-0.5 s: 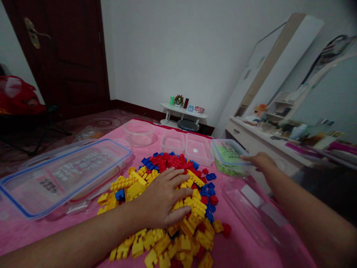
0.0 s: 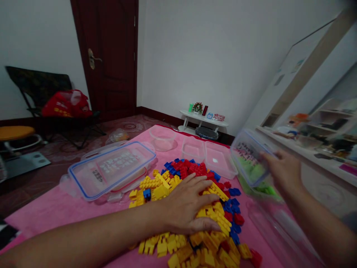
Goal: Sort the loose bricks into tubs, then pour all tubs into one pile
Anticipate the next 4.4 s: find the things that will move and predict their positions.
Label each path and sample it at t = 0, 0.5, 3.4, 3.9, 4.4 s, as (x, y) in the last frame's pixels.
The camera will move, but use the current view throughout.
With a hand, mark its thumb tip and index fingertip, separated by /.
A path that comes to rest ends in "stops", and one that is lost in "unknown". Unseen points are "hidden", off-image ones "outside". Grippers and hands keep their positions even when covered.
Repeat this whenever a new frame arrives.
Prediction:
clear lid with blue rim: (252, 156) (250, 150) (114, 166) stops
clear plastic tub: (257, 182) (257, 182) (259, 158) (234, 160) (208, 162)
bunch of green bricks: (255, 180) (255, 180) (257, 158) (232, 164) (205, 171)
left hand: (220, 235)/(221, 199) (217, 197)/(219, 172) (197, 163)/(196, 155) (176, 140)/(186, 142) (174, 141)/(178, 140)
right hand: (260, 152)/(264, 156) (265, 149)/(269, 151) (286, 174)/(293, 180) unknown

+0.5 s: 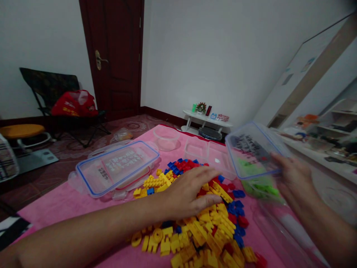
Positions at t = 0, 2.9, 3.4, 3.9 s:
clear lid with blue rim: (257, 151) (119, 164) stops
clear plastic tub: (258, 182) (265, 159) (239, 161) (212, 162)
bunch of green bricks: (257, 181) (263, 159) (237, 165) (209, 172)
left hand: (222, 199)/(224, 173) (201, 164)/(199, 155) (180, 139)/(189, 142) (178, 140)/(182, 140)
right hand: (272, 151)/(276, 152) (294, 177)/(302, 183) unknown

